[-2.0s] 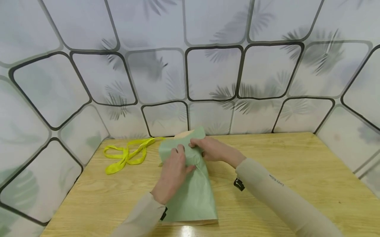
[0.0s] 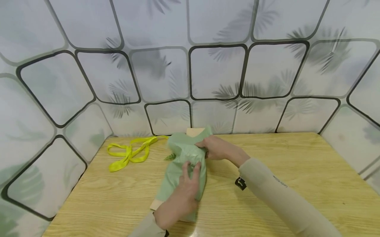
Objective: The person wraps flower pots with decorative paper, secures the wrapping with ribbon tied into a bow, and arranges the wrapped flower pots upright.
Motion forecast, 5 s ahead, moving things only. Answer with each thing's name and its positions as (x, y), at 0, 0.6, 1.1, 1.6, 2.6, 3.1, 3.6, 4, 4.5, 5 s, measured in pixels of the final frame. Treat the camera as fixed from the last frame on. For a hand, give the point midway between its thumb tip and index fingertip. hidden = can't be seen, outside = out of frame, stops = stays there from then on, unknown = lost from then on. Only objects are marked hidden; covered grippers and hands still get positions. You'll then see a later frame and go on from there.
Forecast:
green wrapping paper with flower pot: (186, 167) (189, 161) (195, 155) (198, 151) (196, 153) (191, 154) (191, 153) (190, 154) (192, 152) (197, 149)
left hand: (195, 181) (185, 178) (178, 166) (195, 154) (193, 154) unknown
right hand: (200, 152) (209, 158) (209, 161) (207, 157) (198, 153) (199, 153) (193, 151) (187, 157) (187, 160) (185, 164)

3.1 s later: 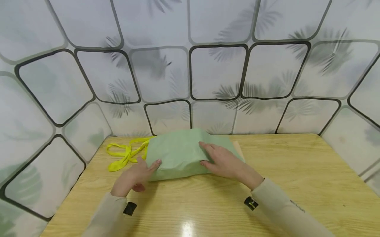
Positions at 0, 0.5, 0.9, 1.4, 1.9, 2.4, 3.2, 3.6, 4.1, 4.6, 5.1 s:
green wrapping paper with flower pot: (191, 155) (190, 153) (190, 154) (192, 152) (197, 150) (199, 150) (205, 150) stops
right hand: (199, 153) (193, 152) (187, 158) (187, 161) (185, 164) (192, 156) (199, 156) (205, 146) (204, 146) (204, 148) (204, 150)

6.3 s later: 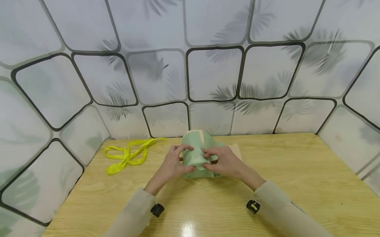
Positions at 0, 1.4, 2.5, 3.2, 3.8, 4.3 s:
green wrapping paper with flower pot: (200, 154) (212, 159) (208, 159) (199, 159) stops
left hand: (194, 159) (199, 167) (204, 166) (200, 167) (192, 156) (191, 147)
right hand: (202, 161) (231, 152) (224, 152) (206, 153) (201, 157) (195, 160)

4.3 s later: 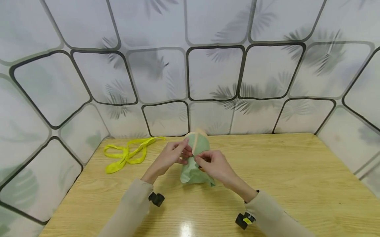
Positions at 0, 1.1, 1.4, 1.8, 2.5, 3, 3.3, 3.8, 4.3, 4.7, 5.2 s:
green wrapping paper with flower pot: (198, 157) (196, 159) (196, 160) (196, 159) (196, 159) (195, 159) (196, 159) (196, 159) (196, 159) (202, 168) (203, 168)
left hand: (191, 146) (191, 151) (190, 150) (193, 163) (193, 167) (193, 169) (195, 167) (195, 168) (193, 169) (198, 176) (197, 178)
right hand: (195, 159) (202, 165) (199, 166) (198, 167) (200, 171) (200, 171) (199, 170) (200, 163) (198, 165) (203, 175) (204, 178)

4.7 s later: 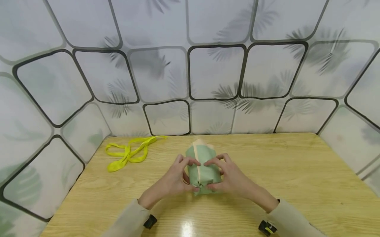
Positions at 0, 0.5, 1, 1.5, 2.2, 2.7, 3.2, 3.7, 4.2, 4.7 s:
yellow ribbon: (128, 153) (128, 153) (128, 153) (139, 150) (132, 151) (145, 148) (146, 152) (152, 149) stops
left hand: (199, 175) (198, 177) (148, 139) (144, 139) (165, 134) (192, 123) (204, 137) (205, 184) (210, 187) (209, 183)
right hand: (204, 174) (205, 177) (205, 178) (205, 178) (205, 178) (205, 178) (206, 179) (206, 178) (227, 150) (220, 148)

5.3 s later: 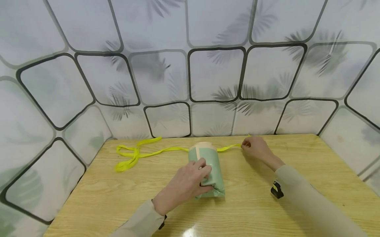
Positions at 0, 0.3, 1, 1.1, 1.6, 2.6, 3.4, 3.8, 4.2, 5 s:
green wrapping paper with flower pot: (207, 169) (208, 169) (207, 170) (207, 170) (208, 169) (205, 169) (204, 169) (205, 171) (203, 154) (201, 151)
yellow ribbon: (163, 150) (168, 152) (177, 157) stops
left hand: (209, 185) (209, 185) (209, 185) (208, 185) (208, 186) (203, 181) (203, 181) (203, 184) (200, 167) (198, 156)
right hand: (241, 146) (250, 152) (271, 158) (274, 159) (266, 157) (212, 182) (212, 182) (212, 185) (210, 169) (208, 157)

